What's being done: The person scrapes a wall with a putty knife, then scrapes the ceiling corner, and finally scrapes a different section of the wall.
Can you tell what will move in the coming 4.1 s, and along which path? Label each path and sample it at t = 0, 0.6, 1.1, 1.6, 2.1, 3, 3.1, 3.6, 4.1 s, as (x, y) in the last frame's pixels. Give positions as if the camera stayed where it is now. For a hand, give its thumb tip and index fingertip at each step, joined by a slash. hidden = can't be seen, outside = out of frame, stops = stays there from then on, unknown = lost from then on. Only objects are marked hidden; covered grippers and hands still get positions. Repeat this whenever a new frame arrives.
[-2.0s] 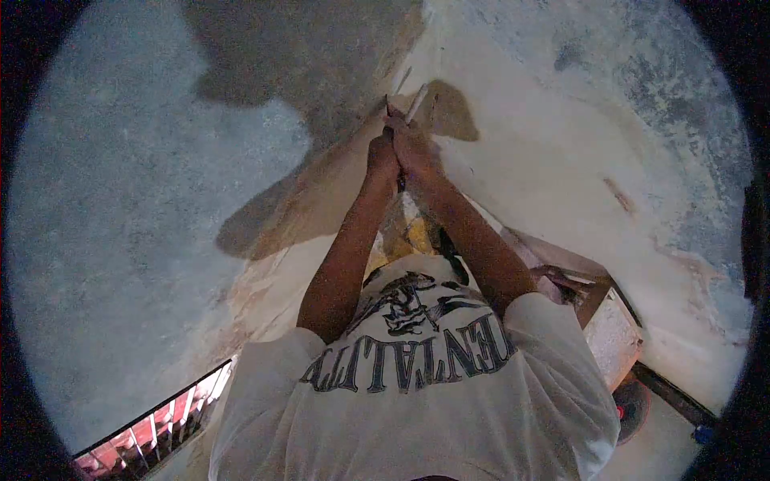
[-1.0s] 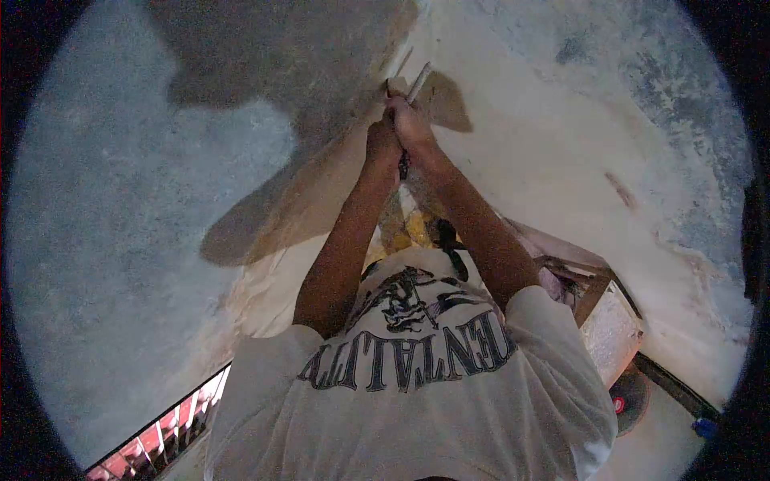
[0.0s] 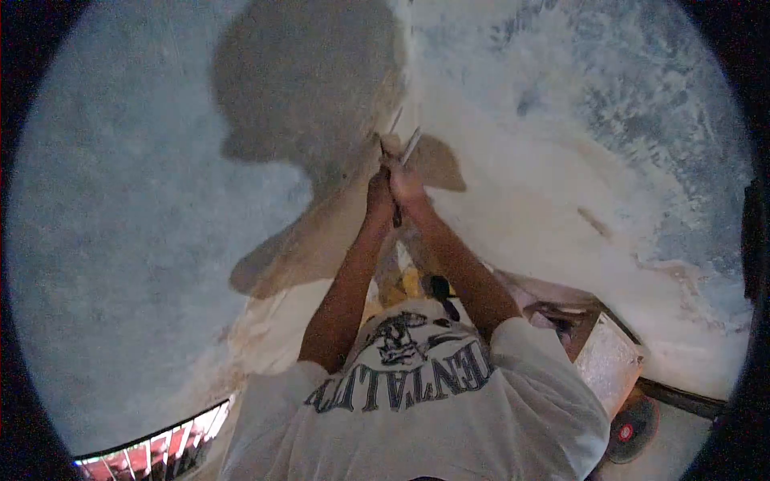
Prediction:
putty knife with black and yellow handle: (387, 172) (454, 166) (538, 142) (548, 102) (632, 224) hidden hidden hidden hidden
thin flat grey metal scraper: (410, 147) (490, 138) (554, 144) (559, 151) (663, 164) hidden hidden hidden hidden
left hand: (391, 166)/(400, 173) (450, 134)/(454, 134) (565, 153)/(556, 152) (578, 124)/(579, 134) (672, 156)/(667, 170) unknown
right hand: (387, 162)/(393, 162) (459, 151)/(451, 134) (543, 166)/(535, 170) (529, 188)/(544, 174) (597, 249)/(625, 213) unknown

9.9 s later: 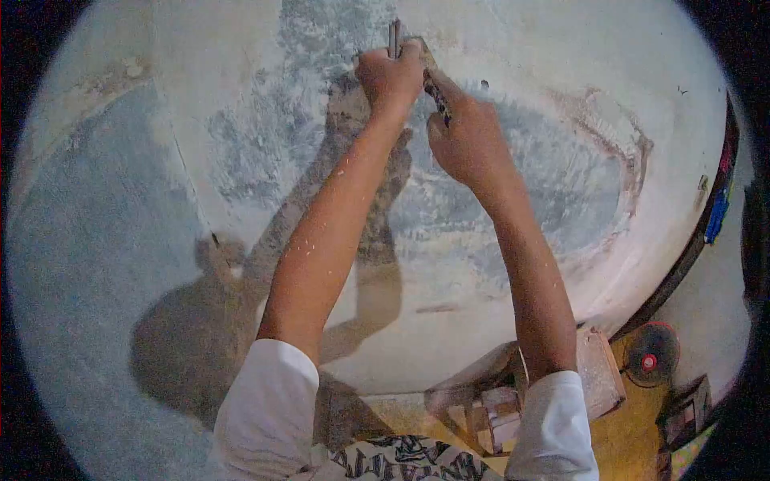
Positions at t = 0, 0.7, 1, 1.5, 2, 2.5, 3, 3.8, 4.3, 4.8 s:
right hand: (442, 116)/(435, 76) (444, 115)/(435, 74) (441, 109)/(431, 68) (433, 110)/(427, 70) (435, 116)/(431, 78) (441, 113)/(435, 73) (453, 102)/(445, 64) (448, 107)/(441, 68) (434, 101)/(430, 63) (434, 107)/(432, 68)

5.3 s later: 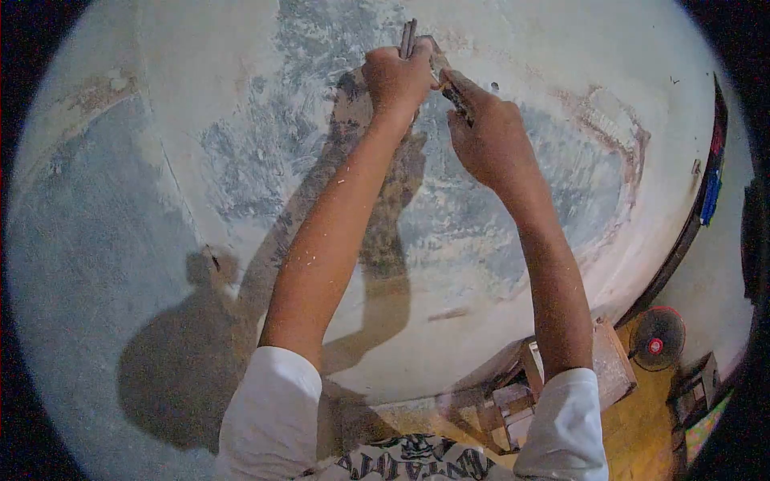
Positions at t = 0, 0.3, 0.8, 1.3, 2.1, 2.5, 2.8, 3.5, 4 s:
right hand: (456, 116)/(450, 76) (457, 110)/(451, 70) (461, 116)/(455, 75) (461, 115)/(456, 73) (442, 119)/(443, 78) (443, 112)/(442, 73) (448, 110)/(445, 72) (467, 116)/(459, 76) (471, 103)/(461, 64)

